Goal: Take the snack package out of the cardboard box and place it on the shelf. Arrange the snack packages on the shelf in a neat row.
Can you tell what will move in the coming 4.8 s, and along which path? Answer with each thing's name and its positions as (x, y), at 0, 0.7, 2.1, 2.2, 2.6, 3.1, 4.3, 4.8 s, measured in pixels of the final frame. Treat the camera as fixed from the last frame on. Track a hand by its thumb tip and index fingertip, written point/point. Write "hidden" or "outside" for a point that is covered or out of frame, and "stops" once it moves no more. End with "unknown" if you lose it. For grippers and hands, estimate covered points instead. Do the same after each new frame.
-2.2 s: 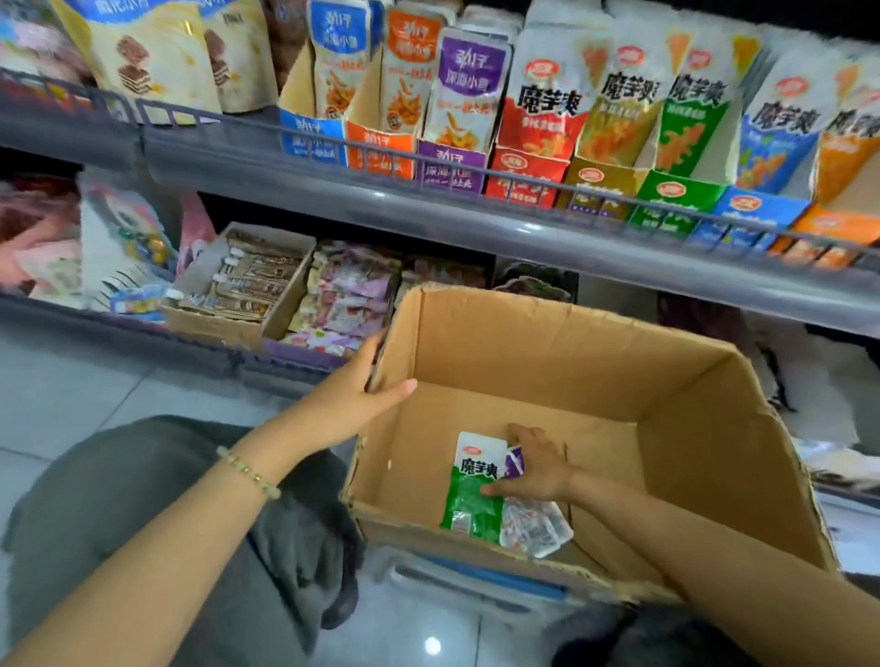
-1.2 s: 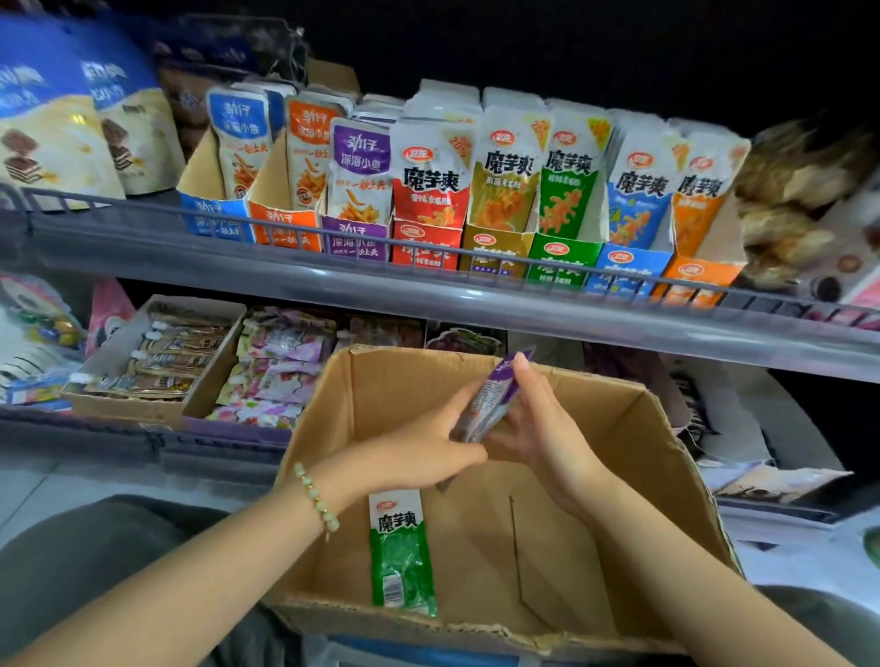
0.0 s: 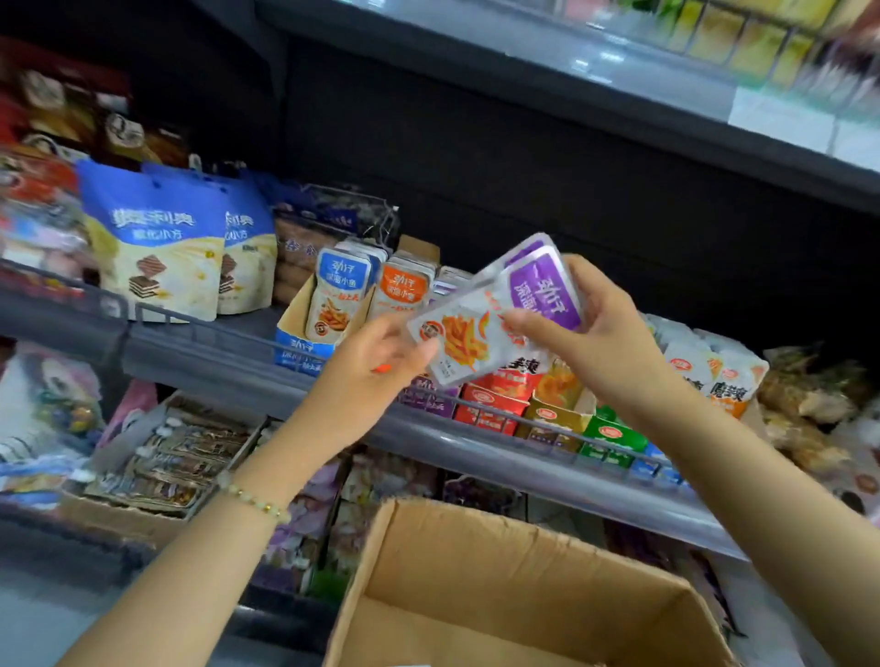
purple and white fish snack packets: (495, 319) (437, 341) stops
green konjac snack packet: hidden hidden outside outside (521, 612) (697, 487) (654, 354) (659, 363)
left hand: (436, 348)/(438, 324) (416, 395)/(419, 364) (408, 635)/(387, 551) (446, 635)/(426, 550) (504, 614)/(507, 604) (616, 488)/(622, 485) (679, 413)/(668, 389) (740, 455)/(718, 438)
right hand: (506, 313)/(520, 279) (432, 344)/(450, 310) outside/(443, 661) (464, 646)/(467, 617) (561, 590)/(545, 558) (700, 468)/(706, 435) (650, 341)/(649, 312) (718, 399)/(733, 332)

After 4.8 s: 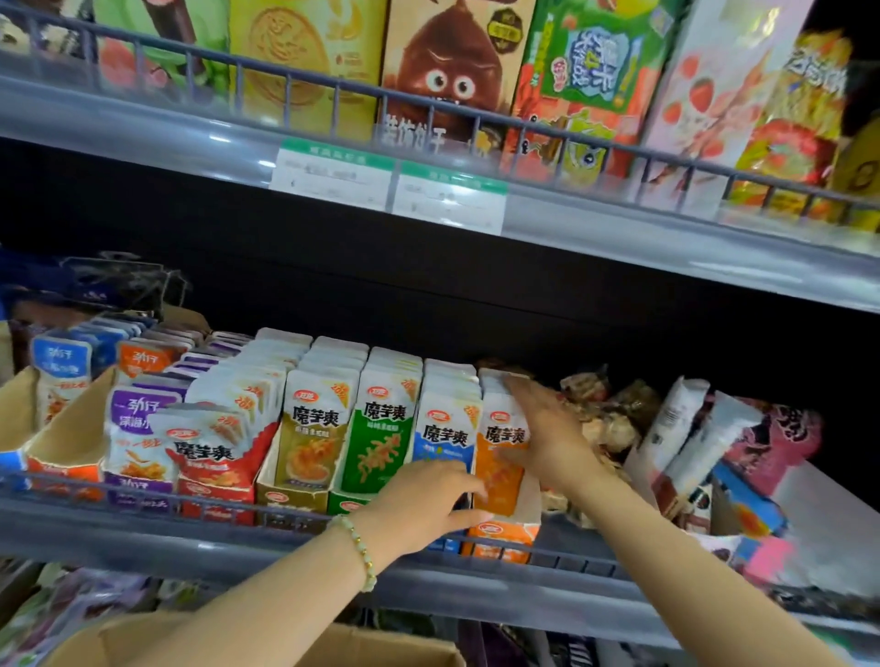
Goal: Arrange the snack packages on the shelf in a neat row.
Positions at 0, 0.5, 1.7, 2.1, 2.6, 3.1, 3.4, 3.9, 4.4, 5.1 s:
green konjac snack packet: (380, 432) (380, 432) (380, 432) (380, 432) (380, 432) (380, 432) (380, 432) (360, 433) (344, 429) (225, 404)
stack of blue konjac snack packets: (445, 433) (445, 433) (445, 433) (445, 433) (443, 437) (437, 442) (434, 442) (385, 444) stops
left hand: (492, 512)/(489, 491) (493, 516)/(472, 523) (456, 496)/(465, 455) (481, 512)/(490, 483) (431, 497)/(435, 470) (427, 504)/(412, 505) (428, 505)/(418, 499) (365, 483)/(369, 445) (360, 495)/(349, 495) (295, 491)/(308, 472)
right hand: (495, 445)/(506, 371) (490, 445)/(488, 377) (497, 441)/(510, 377) (499, 431)/(500, 370) (449, 445)/(452, 368) (443, 462)/(426, 399) (438, 450)/(429, 368) (375, 415)/(382, 338) (382, 420)/(372, 349) (303, 430)/(314, 348)

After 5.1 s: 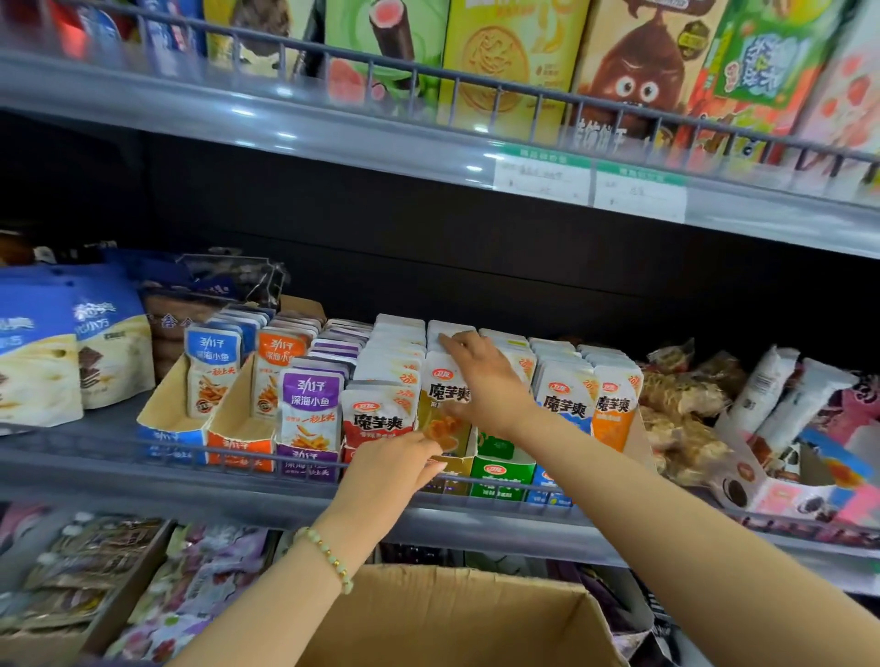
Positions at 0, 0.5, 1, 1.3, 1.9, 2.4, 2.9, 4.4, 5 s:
stack of gold konjac snack packets: (447, 395) (449, 394) (446, 399) (437, 414) stops
left hand: (454, 455)/(451, 440) (453, 455)/(455, 437) (413, 431)/(421, 384) (372, 401)/(348, 347) (351, 344)/(351, 313) (386, 417)/(357, 384) (389, 421)/(355, 373) (408, 411)/(382, 326) (393, 426)/(386, 330)
right hand: (440, 404)/(442, 330) (444, 401)/(433, 327) (445, 378)/(438, 325) (440, 378)/(443, 334) (378, 377)/(403, 312) (349, 361)/(380, 334) (376, 406)/(378, 333) (416, 362)/(416, 338) (407, 356)/(411, 335)

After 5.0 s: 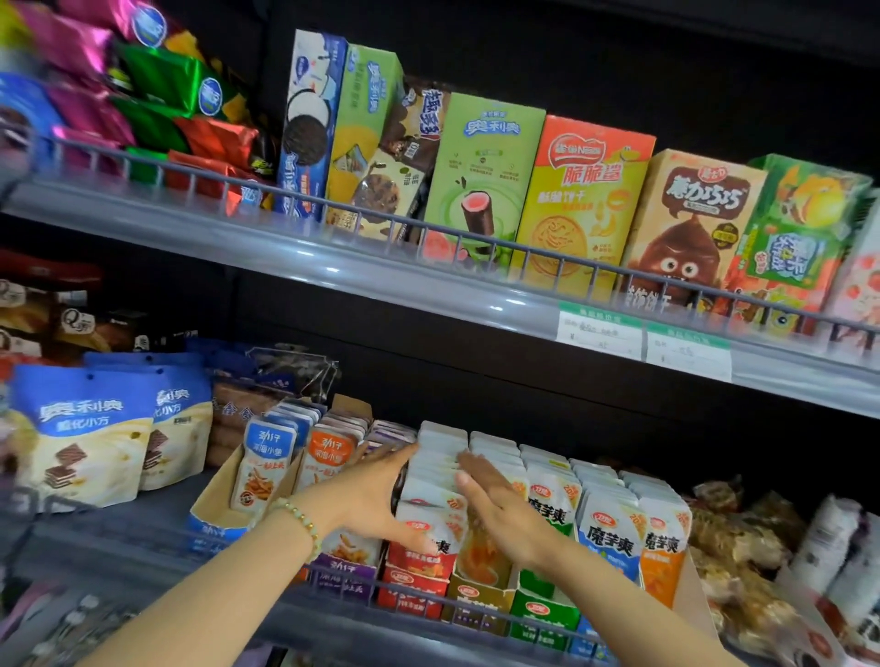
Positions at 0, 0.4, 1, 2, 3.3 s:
purple and white fish snack packets: (351, 546) (330, 519) (324, 511) (353, 509) (349, 526)
stack of red konjac snack packets: (429, 520) (432, 546) stops
left hand: (438, 548)/(434, 442) (345, 570)/(344, 458) (359, 535)/(342, 471) (383, 538)/(364, 461) (279, 522)/(275, 521)
right hand: (456, 474)/(456, 449) (372, 477)/(377, 422) (345, 533)/(357, 445) (365, 525)/(376, 464) (331, 451)/(336, 436)

